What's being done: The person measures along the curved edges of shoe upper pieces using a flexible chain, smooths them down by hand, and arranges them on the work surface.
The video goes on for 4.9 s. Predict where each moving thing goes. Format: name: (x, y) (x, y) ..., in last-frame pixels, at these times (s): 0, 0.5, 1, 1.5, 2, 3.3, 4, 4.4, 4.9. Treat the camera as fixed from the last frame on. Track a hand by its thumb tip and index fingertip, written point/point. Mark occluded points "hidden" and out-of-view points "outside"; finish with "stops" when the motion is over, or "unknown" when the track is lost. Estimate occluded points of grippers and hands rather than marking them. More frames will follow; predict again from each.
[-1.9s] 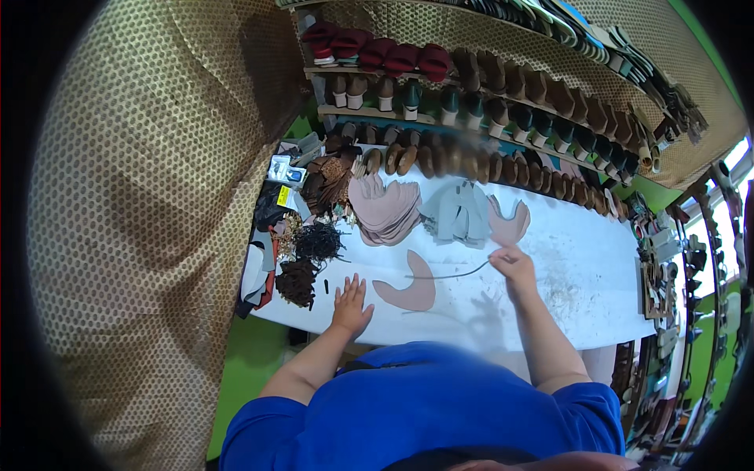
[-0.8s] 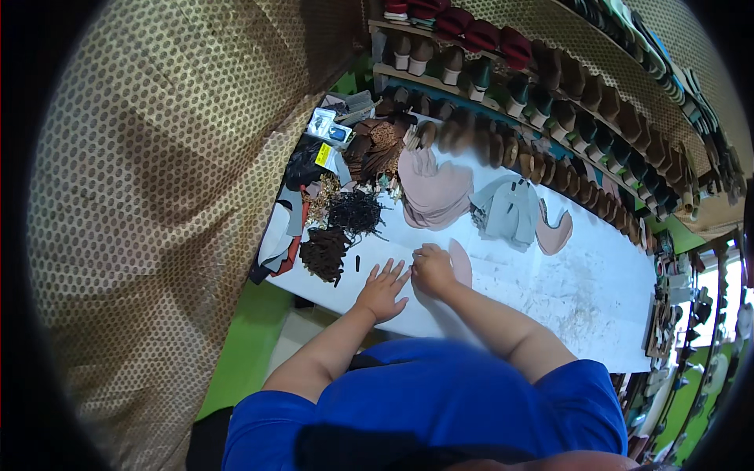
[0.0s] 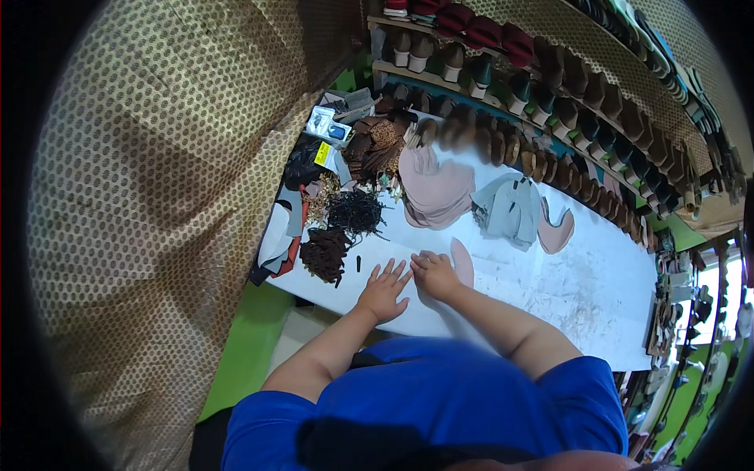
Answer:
pink curved shoe upper piece: (463, 270) (463, 270) (463, 270) (464, 283) (466, 296) stops
thin dark flexible chain strip: hidden (438, 276) (442, 278) (441, 282) (440, 282) (444, 284) (439, 295) stops
right hand: (419, 274)/(414, 264) (469, 281)/(470, 271) (473, 295)/(474, 293) (471, 303)/(473, 298) (471, 302)/(472, 298) (478, 306)/(478, 298) (466, 323)/(467, 320) (469, 318)/(468, 311) (471, 317)/(469, 308)

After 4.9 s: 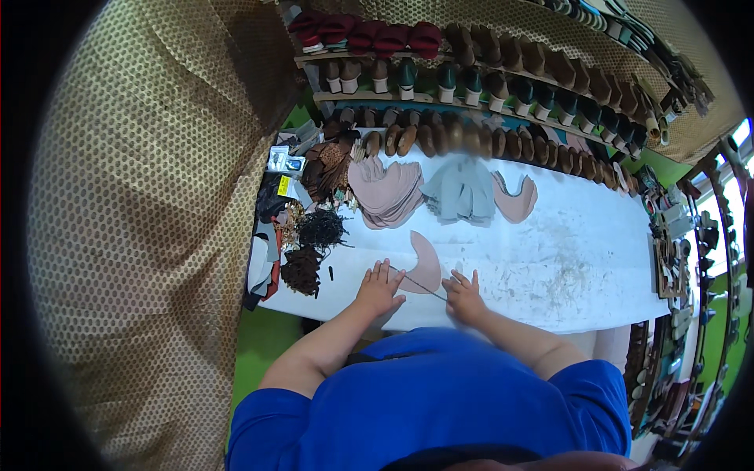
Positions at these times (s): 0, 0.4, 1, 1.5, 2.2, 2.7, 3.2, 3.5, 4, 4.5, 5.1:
pink curved shoe upper piece: (423, 278) (423, 277) (424, 278) (424, 279) (423, 280) (419, 284) (412, 297) (414, 297) (414, 298) (413, 297) (408, 299)
left hand: (403, 298)/(403, 270) (398, 293)/(382, 261) (409, 302)/(404, 270) unknown
right hand: (451, 303)/(448, 294) (451, 303)/(450, 299) (459, 280)/(459, 279) (454, 256)/(452, 247) (443, 289)/(439, 282) (434, 293)/(430, 286) (435, 280)/(435, 278) (444, 277)/(444, 273) (440, 258)/(440, 249) (434, 274)/(432, 268) (428, 295)/(422, 289)

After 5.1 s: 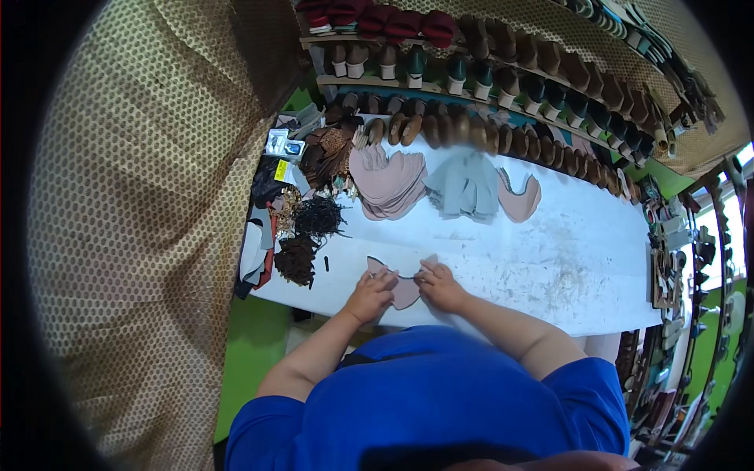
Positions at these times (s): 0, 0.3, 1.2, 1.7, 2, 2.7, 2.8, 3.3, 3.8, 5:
thin dark flexible chain strip: (405, 277) (400, 285) (410, 283) (416, 282) (417, 277) (423, 271) (424, 272) (424, 272) (425, 270) (400, 285)
left hand: (390, 303)/(389, 299) (380, 307)/(377, 299) (405, 316)/(405, 284) (412, 308)/(411, 277) unknown
right hand: (425, 291)/(419, 284) (426, 292)/(423, 287) (438, 275)/(438, 269) (438, 274)/(436, 265) (432, 264)/(430, 253) (431, 266)/(430, 255) (432, 267)/(431, 256) (434, 269)/(436, 263) (434, 268)/(435, 261) (444, 275)/(441, 263)

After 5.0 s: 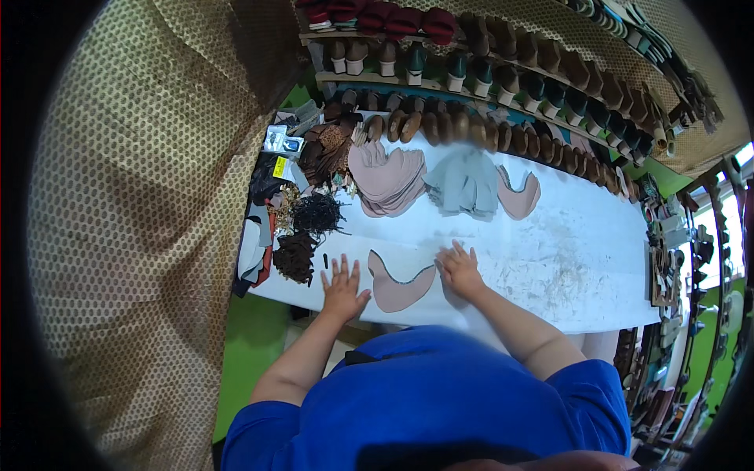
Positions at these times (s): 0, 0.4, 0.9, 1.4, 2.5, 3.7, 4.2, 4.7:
pink curved shoe upper piece: (396, 296) (396, 296) (393, 296) (391, 296) (394, 241) (429, 286) stops
left hand: (370, 294)/(359, 262) (344, 280)/(315, 261) stops
right hand: (443, 272)/(440, 261) (431, 288)/(426, 265) (421, 303)/(416, 273) (411, 311)/(398, 287) (418, 245)/(403, 245) (433, 271)/(429, 239) (439, 291)/(428, 260) (437, 295)/(422, 271)

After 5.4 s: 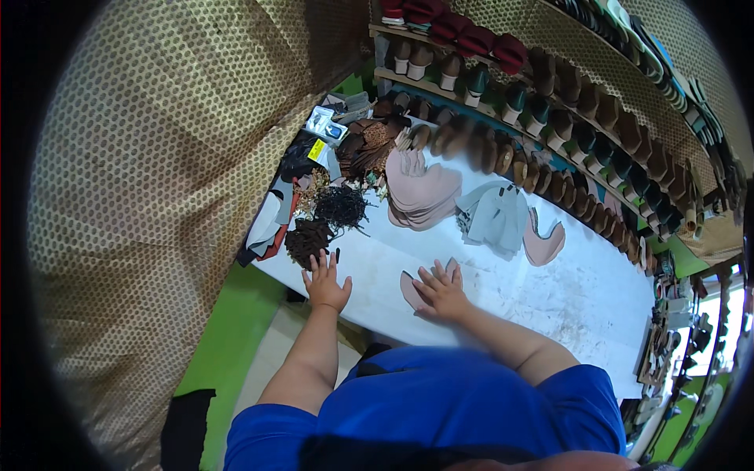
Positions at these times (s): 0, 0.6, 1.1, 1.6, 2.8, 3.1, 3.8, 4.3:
right hand: (418, 309)/(415, 280) (407, 306)/(404, 274) (410, 298)/(410, 259) unknown

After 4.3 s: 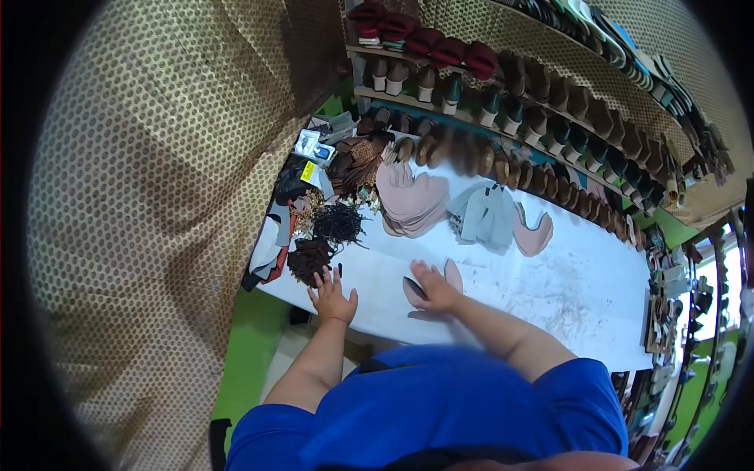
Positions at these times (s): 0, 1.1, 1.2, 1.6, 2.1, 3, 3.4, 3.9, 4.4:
pink curved shoe upper piece: (431, 301) (464, 291) (485, 288) (553, 249) (532, 235) (531, 236) (536, 216) (547, 195) (535, 236)
left hand: (354, 291)/(334, 269) (361, 296)/(349, 264) (361, 297)/(348, 264) (361, 292)/(347, 265) (379, 300)/(352, 270) unknown
right hand: (414, 307)/(411, 270) (491, 295)/(493, 285) (506, 293)/(504, 282) (565, 248)/(562, 240) (521, 251)/(518, 244) (522, 254)/(519, 245) (542, 219)/(541, 216) (548, 219)/(541, 210) (523, 257)/(520, 247)

